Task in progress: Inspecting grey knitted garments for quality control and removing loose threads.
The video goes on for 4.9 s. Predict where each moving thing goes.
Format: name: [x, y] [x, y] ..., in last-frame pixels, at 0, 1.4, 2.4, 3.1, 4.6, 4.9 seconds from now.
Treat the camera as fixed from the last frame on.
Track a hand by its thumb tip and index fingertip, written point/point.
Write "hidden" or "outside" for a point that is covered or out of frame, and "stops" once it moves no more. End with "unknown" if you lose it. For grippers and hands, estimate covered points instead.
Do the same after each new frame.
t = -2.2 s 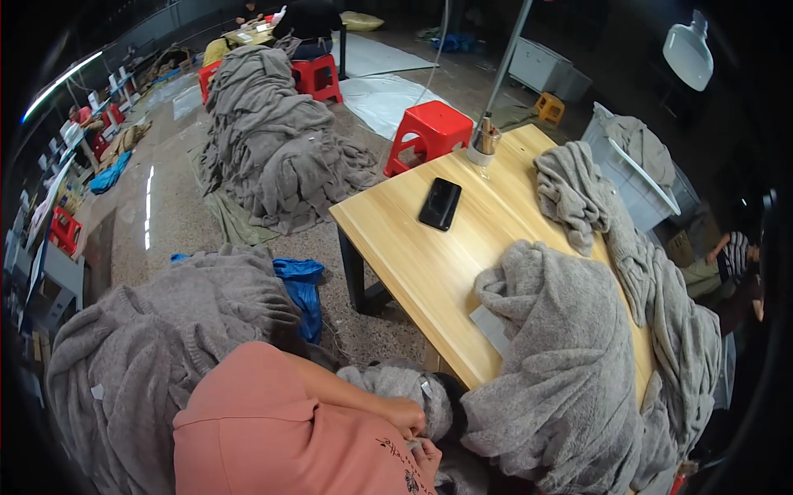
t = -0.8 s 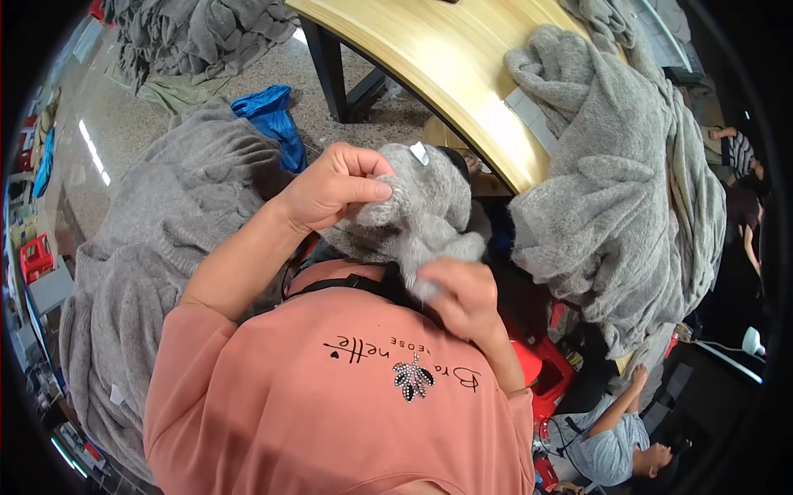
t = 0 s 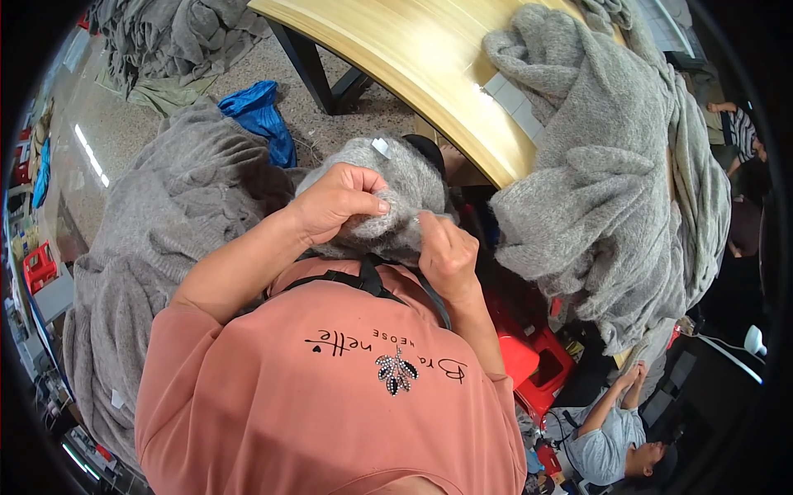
grey knitted cardigan: [394, 192] [374, 178] [374, 183] [374, 190] [357, 199] [377, 200]
left hand: [389, 206]/[386, 205] [383, 233]/[386, 227] [381, 218]/[380, 216] [374, 229]/[385, 228] [261, 234]/[265, 230] [400, 219]/[416, 209]
right hand: [434, 233]/[422, 216] [401, 234]/[398, 220] [401, 229]/[402, 220] [399, 231]/[399, 225] [421, 249]/[425, 246] [425, 245]/[426, 242]

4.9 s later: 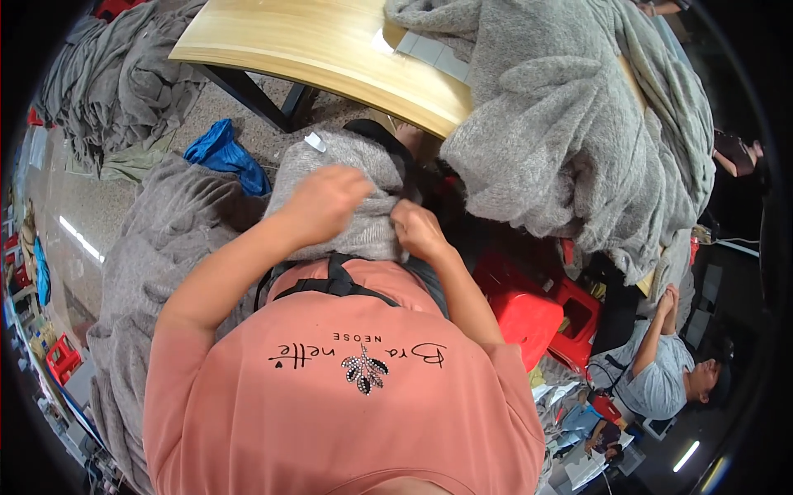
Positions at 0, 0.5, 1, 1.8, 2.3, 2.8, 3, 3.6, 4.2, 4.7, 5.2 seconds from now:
grey knitted cardigan: [353, 198] [347, 216] [336, 204] [58, 320] [152, 400] [149, 426] [162, 417] [166, 294] [166, 294] hidden hidden
left hand: [355, 202]/[367, 187] [347, 167]/[338, 170] [314, 210]/[316, 179] unknown
right hand: [398, 222]/[398, 219] [411, 259]/[422, 264] [391, 213]/[388, 207] [419, 231]/[422, 235] [426, 224]/[429, 229] [418, 224]/[420, 228] [426, 218]/[427, 223] [415, 222]/[416, 224] [421, 244]/[426, 239] [421, 268]/[429, 268] [412, 266]/[417, 264]

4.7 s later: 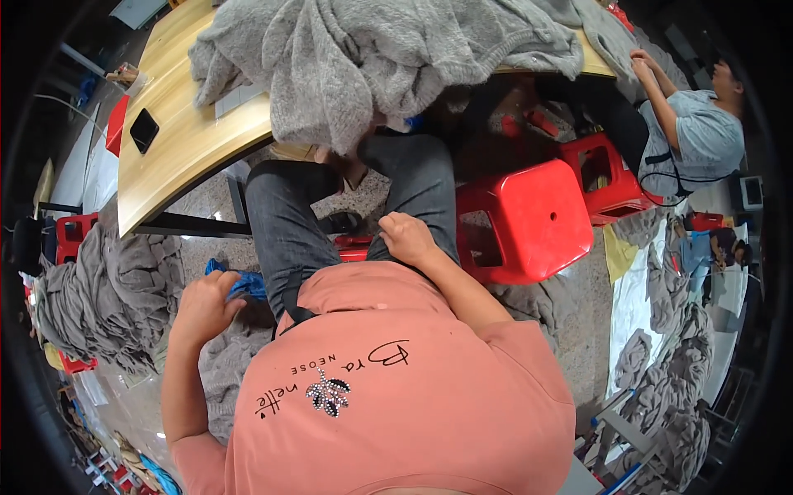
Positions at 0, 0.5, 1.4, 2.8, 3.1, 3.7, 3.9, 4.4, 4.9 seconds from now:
grey knitted cardigan: [359, 68] [359, 68] [396, 141] [373, 170] [384, 140] [365, 134] [361, 152] [392, 220] [424, 223]
left hand: [238, 306]/[234, 281] [325, 168]/[315, 128] [257, 233]/[259, 220] [267, 132]/[259, 109] [320, 27]/[314, 19] [217, 79]/[218, 59] [98, 214]/[105, 206] [298, 228]/[289, 200] [313, 146]/[342, 146]
right hand: [384, 234]/[388, 228] [377, 238]/[379, 233] [422, 152]/[418, 151] [447, 219]/[449, 216] [447, 228]/[449, 220] [421, 206]/[420, 200] [459, 232]/[460, 222] unknown

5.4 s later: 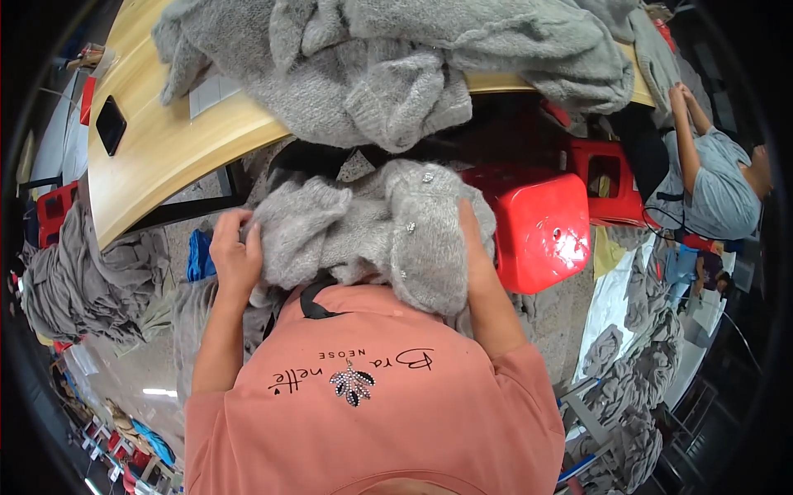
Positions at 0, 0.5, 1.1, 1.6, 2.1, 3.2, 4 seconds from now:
grey knitted cardigan: [378, 235] [374, 230] [389, 207] [355, 210] [340, 212] stops
left hand: [263, 228]/[252, 216] [328, 216]/[335, 208] [338, 214]/[335, 205] [286, 183]/[289, 174] [233, 169]/[236, 157] [340, 232]/[339, 224] [325, 217]/[326, 212]
right hand: [435, 208]/[416, 198] [415, 238]/[426, 226] [356, 216]/[342, 206] [324, 268]/[329, 252] [414, 222]/[411, 208] [362, 230]/[352, 221] [357, 221]/[350, 213]

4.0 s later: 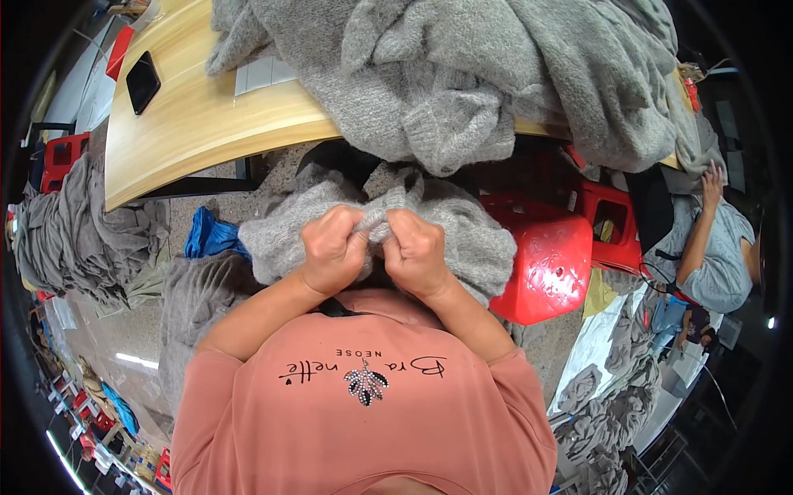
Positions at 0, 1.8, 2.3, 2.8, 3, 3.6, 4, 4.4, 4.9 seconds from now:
left hand: [362, 224]/[365, 220] [320, 218]/[328, 211] [390, 255]/[394, 248] [377, 242]/[377, 237] [366, 245]/[368, 238] [357, 240]/[363, 236] [357, 244]/[362, 241] [350, 236]/[349, 231] [363, 247]/[361, 241]
right hand: [392, 233]/[387, 224] [454, 243]/[450, 216] [407, 273]/[398, 268] [396, 250]/[390, 245] [394, 246]/[385, 233] [384, 245]/[376, 235] [384, 241]/[372, 230] [442, 213]/[441, 193] [378, 240]/[379, 236]

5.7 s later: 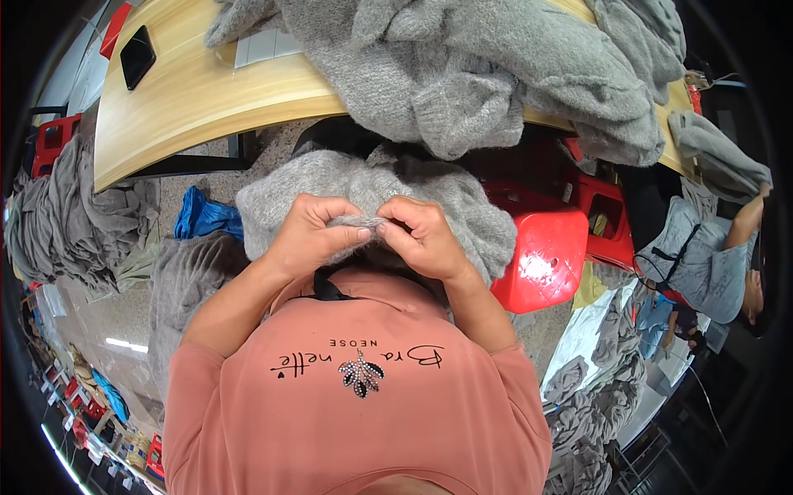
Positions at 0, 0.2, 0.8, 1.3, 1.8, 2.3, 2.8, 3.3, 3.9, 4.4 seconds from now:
grey knitted cardigan: [375, 196] [375, 196] [379, 202] [381, 207] [391, 208] [381, 199] [375, 190] stops
left hand: [368, 234]/[365, 224] [365, 234]/[365, 228] [337, 179]/[345, 174] [310, 171]/[317, 162] [376, 220]/[375, 211] [373, 218]/[379, 218] [368, 225]/[368, 218] [356, 223]/[369, 216] [354, 224]/[357, 222] [353, 208]/[349, 207]
right hand: [382, 230]/[383, 227] [382, 227]/[382, 220] [401, 227]/[411, 212] [448, 231]/[442, 205] [399, 264]/[385, 252] [392, 241]/[391, 231] [400, 230]/[384, 213] [395, 237]/[386, 221] [383, 227]/[373, 208] [451, 202]/[447, 178]

